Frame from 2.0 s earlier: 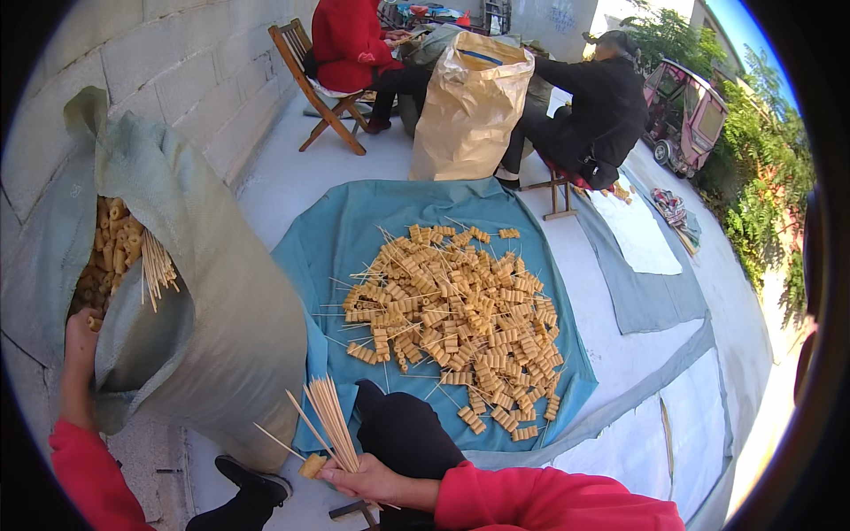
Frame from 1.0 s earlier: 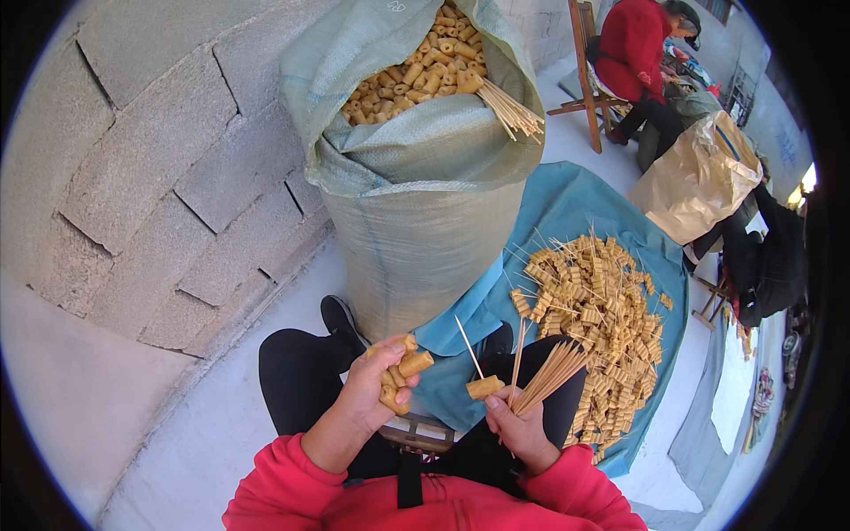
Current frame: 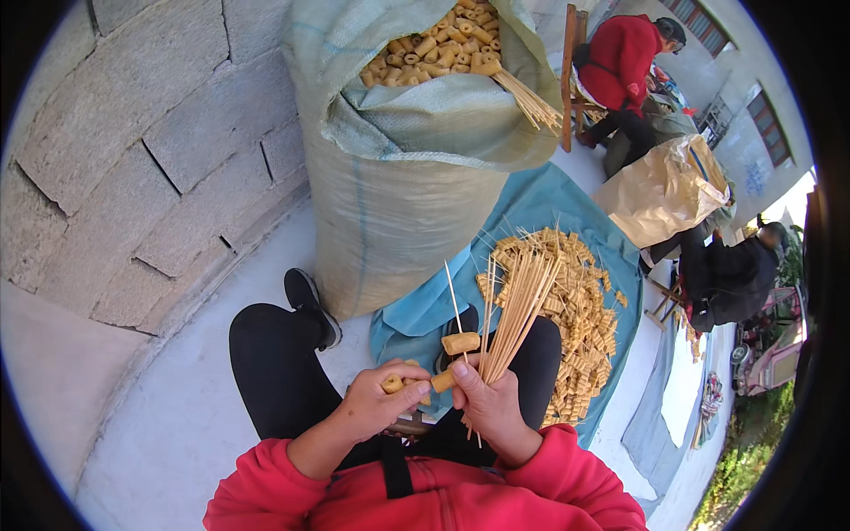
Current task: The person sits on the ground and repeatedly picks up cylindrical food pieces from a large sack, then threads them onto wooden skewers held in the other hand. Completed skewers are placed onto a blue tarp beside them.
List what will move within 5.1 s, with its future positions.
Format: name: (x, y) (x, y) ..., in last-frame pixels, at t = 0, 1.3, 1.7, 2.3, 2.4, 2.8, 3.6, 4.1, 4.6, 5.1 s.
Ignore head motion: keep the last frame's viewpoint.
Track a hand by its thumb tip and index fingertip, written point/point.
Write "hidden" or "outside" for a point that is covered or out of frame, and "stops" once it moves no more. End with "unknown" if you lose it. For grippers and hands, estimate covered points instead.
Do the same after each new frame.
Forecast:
bundle of wooden skewers: (515, 323) (490, 411) (501, 382) (484, 412) (483, 415) (473, 417) (474, 415) (497, 418) (481, 426) (500, 401)
wooden skewer with food pieces: (461, 341) (437, 413) (440, 388) (435, 403) (434, 403) (433, 404) (437, 400) (438, 420) (433, 421) (437, 403)
handful of cylindrical food pieces: (401, 382) (341, 365) (390, 390) (371, 378) (370, 378) (372, 378) (393, 394) (355, 378) (362, 372) (380, 382)
left hand: (421, 379)/(424, 373) (357, 361)/(366, 358) (408, 376)/(418, 377) (368, 341)/(393, 353) (363, 340)/(388, 352) (363, 339)/(389, 353) (420, 384)/(430, 385) (371, 364)/(389, 365) (391, 372)/(401, 365) (411, 380)/(418, 379)
right hand: (459, 364)/(449, 374) (458, 426)/(457, 433) (454, 418)/(448, 424) (454, 426)/(450, 429) (454, 427)/(450, 431) (452, 428)/(447, 427) (457, 426)/(456, 423) (466, 439)/(458, 439) (456, 445)/(453, 441) (457, 432)/(452, 435)

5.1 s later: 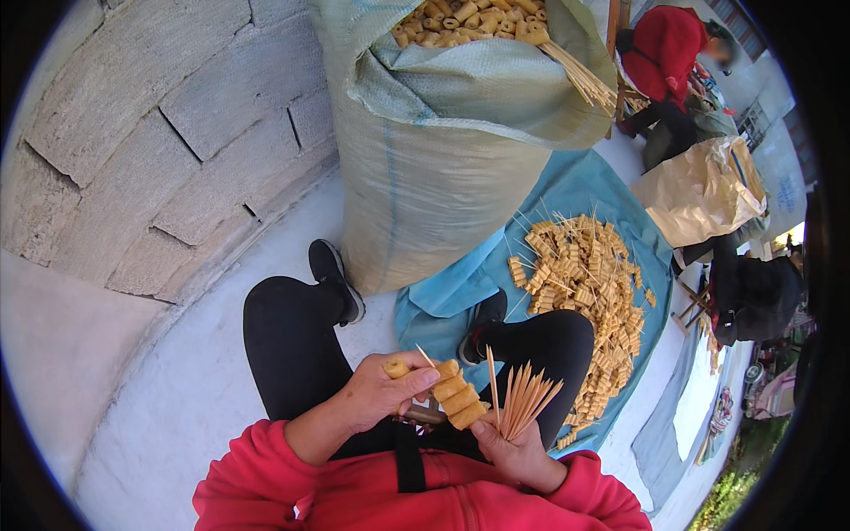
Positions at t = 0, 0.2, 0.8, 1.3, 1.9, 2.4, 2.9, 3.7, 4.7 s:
bundle of wooden skewers: (523, 401) (530, 423) (477, 443) (521, 429) (566, 384) (458, 379) (423, 406) (491, 425) (525, 432)
wooden skewer with food pieces: (457, 397) (463, 403) (444, 413) (462, 411) (497, 367) hidden hidden hidden hidden
wooden skewer with food pieces: hidden hidden hidden hidden hidden hidden (433, 369) (432, 398) (460, 394)
handful of cylindrical food pieces: (398, 370) (387, 359) (402, 376) (387, 390) (400, 388) hidden hidden (413, 367) (410, 380)
left hand: (432, 372)/(440, 370) (421, 370)/(423, 360) (411, 396)/(423, 368) (413, 368)/(419, 372) (420, 360)/(428, 366) (446, 381)/(450, 383) (437, 375)/(442, 386) (412, 338)/(423, 336) (429, 351)/(439, 353)
right hand: (474, 430)/(469, 432) (486, 436)/(479, 432) (483, 454)/(476, 446) (491, 440)/(491, 447) (521, 409)/(508, 413) (457, 419)/(432, 425) (455, 424)/(444, 424) (490, 449)/(478, 432) (488, 438)/(476, 429)

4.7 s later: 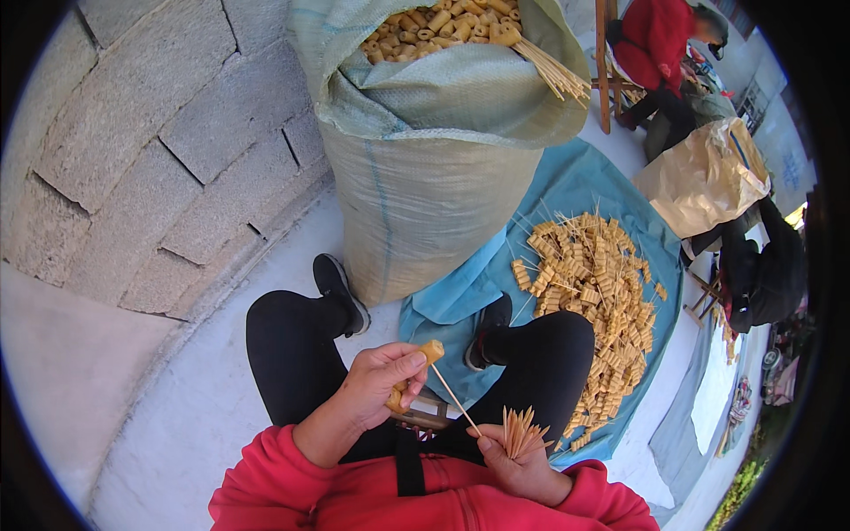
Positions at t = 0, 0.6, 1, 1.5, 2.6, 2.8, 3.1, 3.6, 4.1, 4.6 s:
bundle of wooden skewers: (521, 435) (518, 440) (489, 444) (535, 409) (491, 444) (484, 442) (454, 456) (513, 435) (527, 407) (573, 321)
wooden skewer with food pieces: (454, 398) (445, 406) (426, 416) (453, 398) (446, 420) (445, 422) (448, 423) (468, 415) (471, 400) (513, 310)
handful of cylindrical food pieces: (402, 385) (393, 377) (382, 370) (408, 360) (396, 371) (405, 374) (417, 371) (437, 364) hidden hidden
left hand: (419, 357)/(431, 358) (386, 327)/(406, 339) (367, 324)/(379, 323) (394, 332)/(411, 333) (388, 323)/(421, 352) (398, 331)/(427, 359) (425, 350)/(426, 347) (424, 362)/(435, 370) (455, 387)/(461, 388) (444, 90)/(452, 79)
right hand: (483, 442)/(472, 432) (475, 442)/(473, 441) (461, 460)/(457, 449) (481, 439)/(473, 438) (477, 452)/(472, 446) (477, 458)/(471, 445) (469, 461)/(467, 447) (484, 445)/(482, 445) (487, 429)/(477, 431) (523, 342)/(510, 343)

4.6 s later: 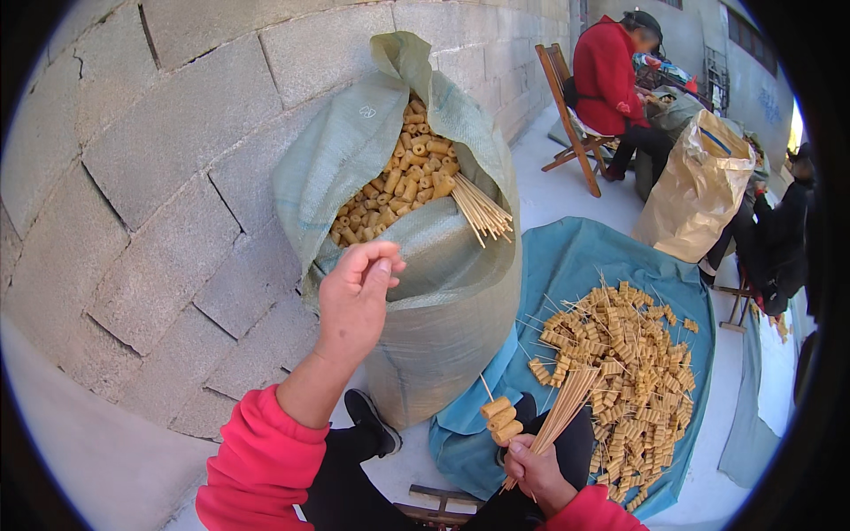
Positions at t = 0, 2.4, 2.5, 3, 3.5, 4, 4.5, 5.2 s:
bundle of wooden skewers: (560, 414) (508, 416) (507, 416) (506, 414) (553, 465) (521, 518) (547, 497) (501, 523)
wooden skewer with food pieces: (501, 418) (478, 418) (476, 419) (474, 418) (491, 455) (478, 488) (490, 474) (465, 502)
handful of cylindrical food pieces: hidden hidden hidden hidden (422, 421) (422, 461) (437, 474) (428, 464)
right hand: (514, 443)/(503, 445) (490, 443)/(478, 446) (489, 443)/(476, 445) (485, 443)/(473, 442) (503, 480)/(495, 481) (494, 516)/(493, 508) (505, 515)/(501, 509) (491, 530)/(487, 525)

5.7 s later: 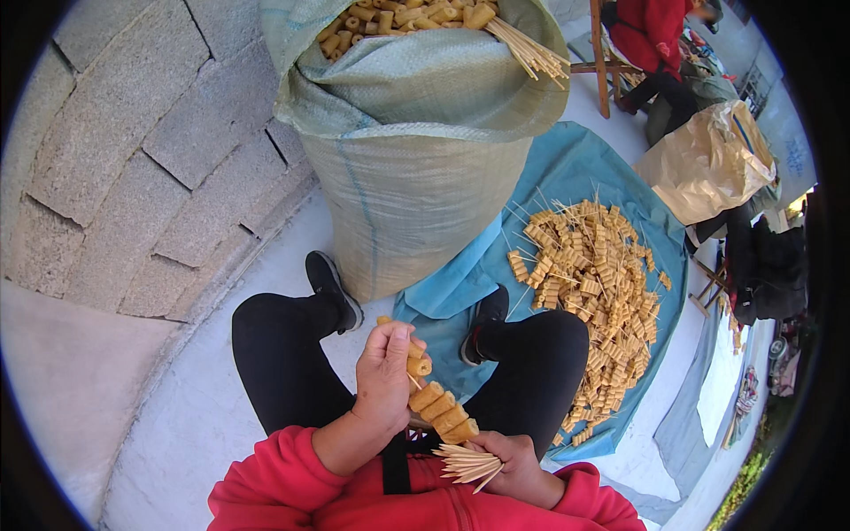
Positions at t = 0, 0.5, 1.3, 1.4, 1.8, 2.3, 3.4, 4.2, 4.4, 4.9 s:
bundle of wooden skewers: (470, 465) (466, 472) (521, 438) (522, 436) (503, 449) (536, 410) (496, 337) (548, 379) (528, 341) (523, 333)
wooden skewer with food pieces: (442, 412) (443, 413) (460, 399) (461, 400) (467, 407) (467, 402) hidden hidden hidden hidden
wooden skewer with food pieces: hidden hidden hidden hidden hidden hidden hidden (469, 375) (469, 353) (475, 340)
handful of cylindrical food pieces: (413, 358) (411, 357) (409, 354) (408, 354) (418, 362) (427, 357) (421, 350) (415, 364) (447, 402) (439, 389)
left hand: (397, 326)/(407, 330) (390, 326)/(400, 329) (399, 325)/(413, 331) (404, 328)/(418, 334) (433, 360)/(437, 367) (443, 376)/(440, 384) (441, 357)/(446, 353) (418, 367)/(435, 371) (443, 420)/(459, 426) (455, 388)/(457, 374)
right hand: (464, 456)/(466, 444) (462, 456)/(468, 445) (481, 438)/(476, 442) (481, 437)/(476, 442) (487, 453)/(484, 439) (491, 439)/(483, 440) (478, 378)/(456, 388) (497, 412)/(479, 407) (487, 391)/(476, 378) (475, 376)/(466, 378)

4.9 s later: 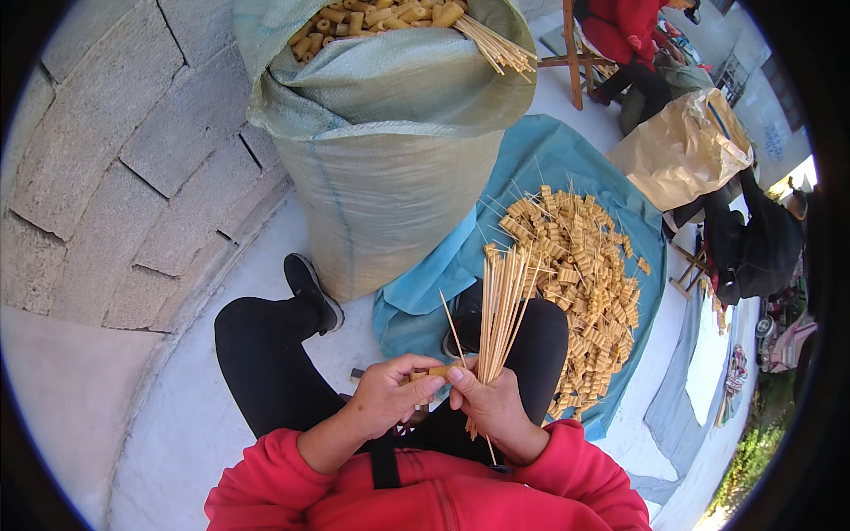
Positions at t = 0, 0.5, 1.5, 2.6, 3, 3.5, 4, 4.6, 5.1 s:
bundle of wooden skewers: (501, 323) (500, 373) (520, 360) (501, 409) (511, 383) (495, 377) (520, 366) (482, 416) (489, 399)
wooden skewer with food pieces: (454, 332) (433, 375) (443, 376) (439, 398) (443, 382) (441, 389) (460, 370) (441, 401) (442, 394)
handful of cylindrical food pieces: (422, 382) (387, 362) (407, 392) (383, 388) (390, 388) (411, 399) (416, 399) (393, 380) hidden
left hand: (438, 380)/(439, 366) (382, 341)/(390, 350) (411, 361)/(435, 367) (399, 358)/(412, 358) (399, 360)/(414, 350) (409, 363)/(431, 369) (424, 380)/(441, 374) (398, 365)/(410, 363) (425, 391)/(431, 388)
right hand: (456, 367)/(447, 370) (460, 410)/(447, 408) (463, 404)/(453, 410) (453, 424)/(449, 421) (459, 410)/(451, 414) (459, 412)/(449, 419) (476, 397)/(465, 402) (459, 431)/(458, 425) (456, 425)/(453, 423)

